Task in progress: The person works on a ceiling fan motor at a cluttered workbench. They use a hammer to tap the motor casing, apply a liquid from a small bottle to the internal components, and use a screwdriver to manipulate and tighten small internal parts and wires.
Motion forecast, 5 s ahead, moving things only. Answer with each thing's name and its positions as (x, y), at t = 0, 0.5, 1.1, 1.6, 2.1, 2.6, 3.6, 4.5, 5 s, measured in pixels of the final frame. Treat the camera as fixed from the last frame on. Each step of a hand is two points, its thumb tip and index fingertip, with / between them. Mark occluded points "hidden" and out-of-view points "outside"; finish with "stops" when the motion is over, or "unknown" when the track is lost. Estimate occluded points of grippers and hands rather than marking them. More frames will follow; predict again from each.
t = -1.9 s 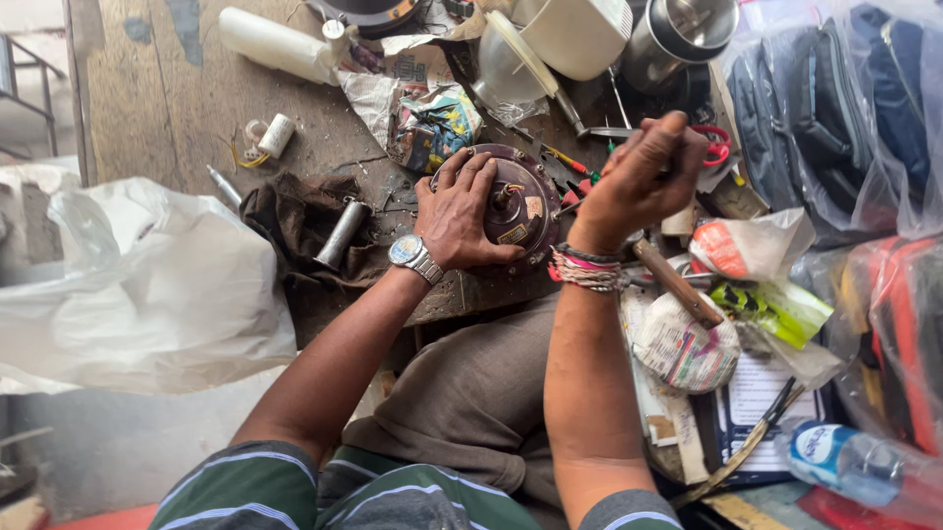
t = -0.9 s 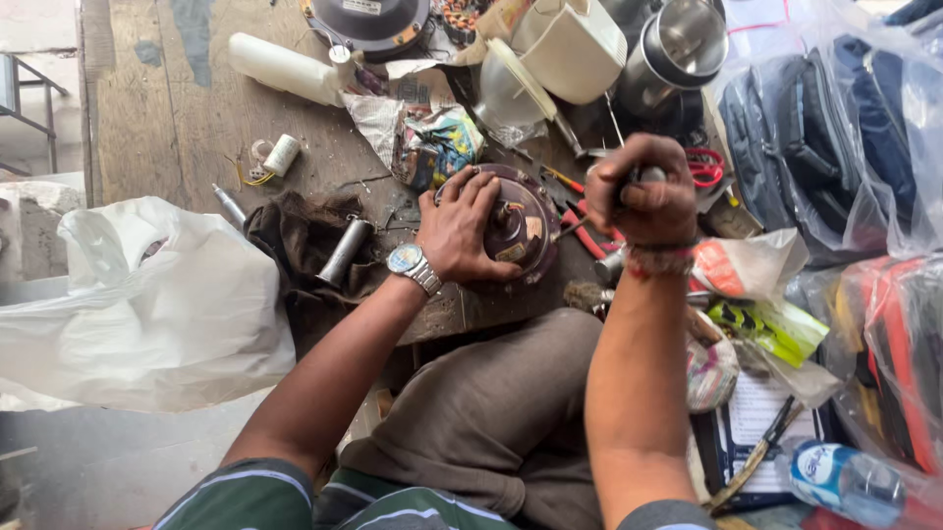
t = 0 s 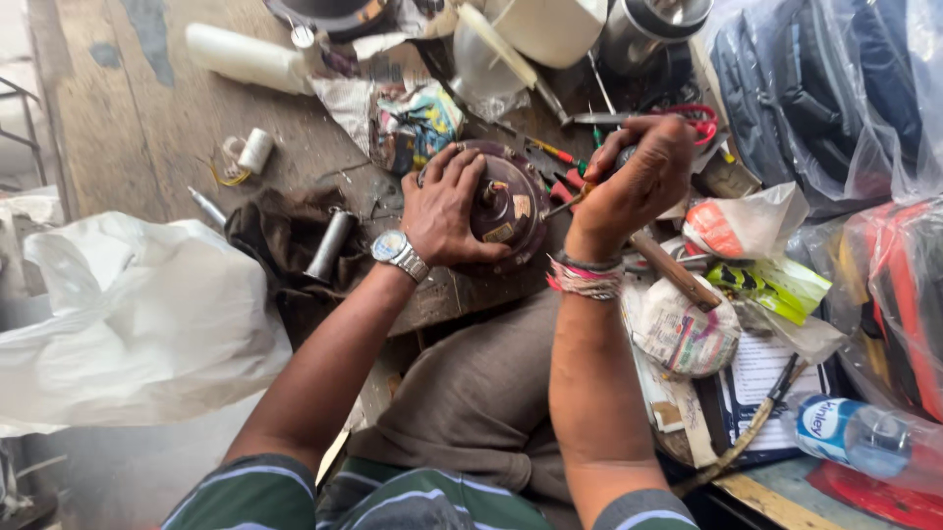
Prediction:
black-handled screwdriver: (592, 187) (594, 197) (597, 181) (596, 198) (630, 207) (612, 211) (595, 201) (598, 204) (608, 206)
left hand: (501, 255)/(478, 157) (496, 259)/(480, 160) (498, 254)/(482, 153) (499, 257)/(488, 156) (502, 261)/(458, 181) (521, 253)/(483, 151) stops
right hand: (673, 123)/(632, 134) (676, 124)/(650, 140) (660, 101)/(633, 117) (663, 132)/(629, 149) (713, 143)/(683, 174) (672, 144)/(649, 170) (645, 151)/(630, 169) (670, 137)/(640, 158) (646, 163)/(631, 179)

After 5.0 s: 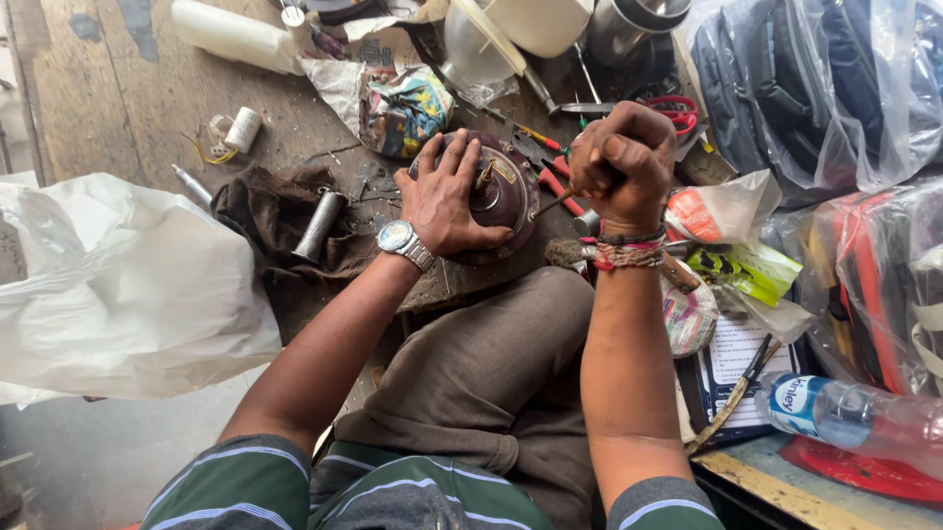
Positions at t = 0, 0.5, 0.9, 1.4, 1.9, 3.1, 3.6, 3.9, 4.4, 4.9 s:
black-handled screwdriver: (585, 184) (580, 177) (580, 173) (580, 171) (585, 188) (612, 200) (585, 178) (578, 178) (580, 168) (576, 168)
right hand: (618, 140)/(606, 158) (624, 109)/(617, 132) (634, 100)/(618, 126) (645, 99)/(618, 124) (637, 138)/(622, 158) (692, 131)/(665, 164) (634, 117)/(618, 142) (614, 151)/(598, 166) (627, 128)/(610, 149) (621, 131)/(607, 149)

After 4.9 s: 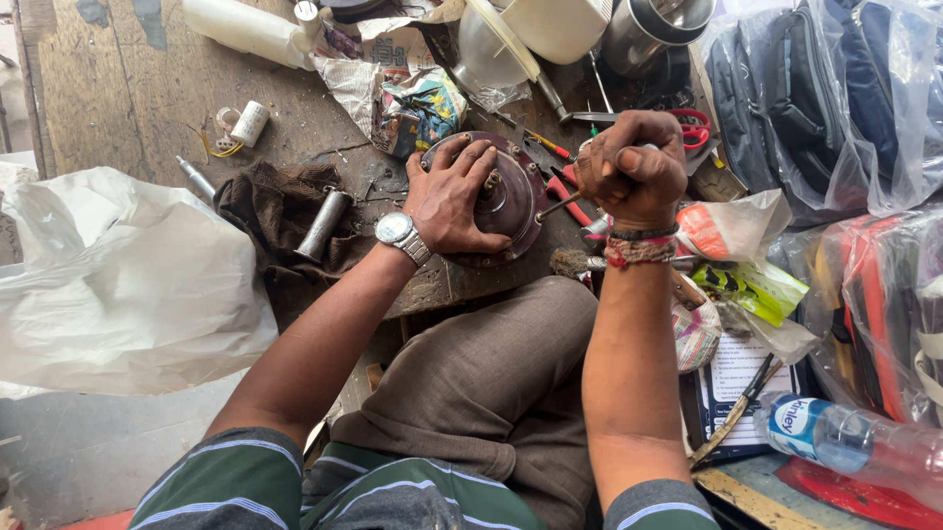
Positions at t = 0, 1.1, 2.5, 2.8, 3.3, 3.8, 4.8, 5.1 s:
black-handled screwdriver: (588, 188) (591, 186) (556, 201) (554, 203) stops
left hand: (501, 249)/(491, 149) (498, 251)/(493, 150) (496, 250)/(488, 147) (506, 161)/(503, 117) (522, 123)/(532, 166) (541, 146)/(528, 187) (500, 193)/(487, 161) (491, 192)/(494, 171)
right hand: (635, 153)/(619, 168) (629, 133)/(623, 147) (554, 240)/(561, 218) (467, 250)/(549, 184) (457, 248)/(526, 171) (458, 249)/(524, 169) (460, 246)/(520, 175) (460, 248)/(515, 177)

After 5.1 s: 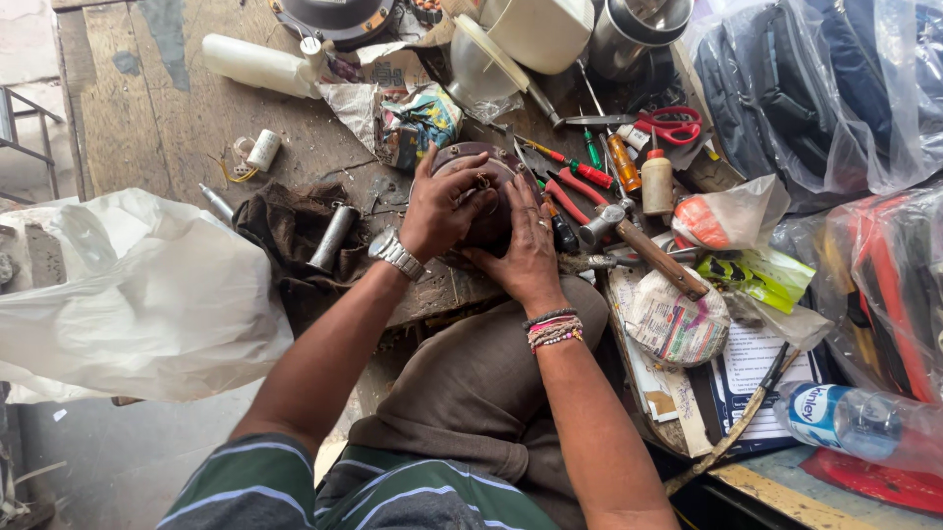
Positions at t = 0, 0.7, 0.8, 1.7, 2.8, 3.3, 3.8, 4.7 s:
wooden-handled hammer: (648, 252) (648, 252) (648, 252) (648, 252) (648, 252) (648, 252) (642, 242) (555, 213)
left hand: (490, 196)/(491, 176) (493, 185)/(475, 175) (482, 190)/(471, 168) (408, 209)/(410, 204) outside (578, 466)/(623, 465) (474, 244)/(438, 161) (488, 245)/(456, 160)
right hand: (465, 252)/(511, 180) (461, 249)/(517, 182) (461, 247)/(513, 179) (459, 252)/(508, 181) (463, 254)/(508, 185) (466, 254)/(511, 186) (639, 258)/(652, 228) (552, 227)/(574, 179)

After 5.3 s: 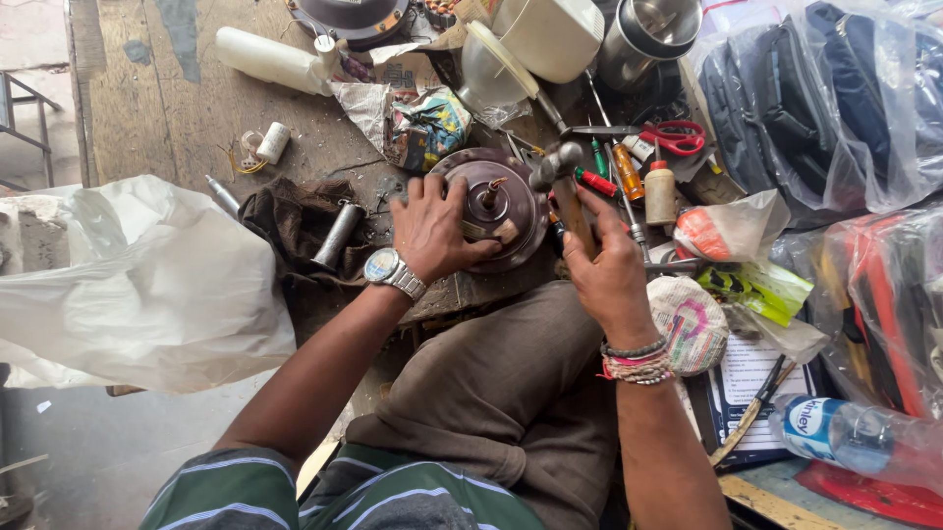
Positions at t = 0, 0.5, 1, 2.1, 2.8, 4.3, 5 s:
wooden-handled hammer: (575, 218) (541, 231) (558, 191) (578, 191) (619, 231) stops
left hand: (497, 250)/(460, 182) (503, 256)/(468, 168) (504, 253)/(466, 160) (503, 253)/(465, 161) (504, 249)/(469, 158) (427, 172)/(429, 164) (405, 208)/(415, 209)
right hand: (567, 231)/(585, 187) (538, 240)/(551, 202) (543, 232)/(568, 183) (555, 231)/(574, 193) (588, 238)/(607, 204) (471, 249)/(531, 189) (591, 184)/(654, 156)

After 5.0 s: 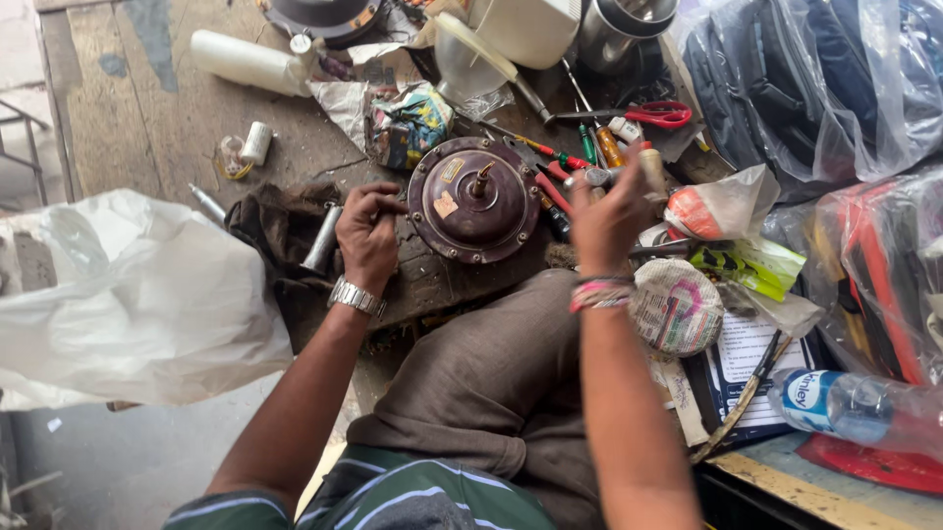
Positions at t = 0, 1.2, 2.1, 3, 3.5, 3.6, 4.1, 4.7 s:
small oil bottle with red cap: (651, 171) (512, 250) (512, 247) (511, 248) (507, 248) stops
left hand: (391, 208)/(401, 209) (384, 228)/(390, 225) (383, 224)/(388, 219) (385, 222)/(383, 218) (412, 227)/(401, 197) (411, 230)/(403, 207) (402, 228)/(397, 238) (383, 235)/(398, 233)
right hand: (576, 174)/(637, 143) (503, 263)/(526, 235) (502, 261)/(527, 233) (501, 260)/(526, 235) (496, 262)/(521, 236) (495, 263)/(520, 237) (493, 262)/(519, 236) (490, 260)/(513, 233)

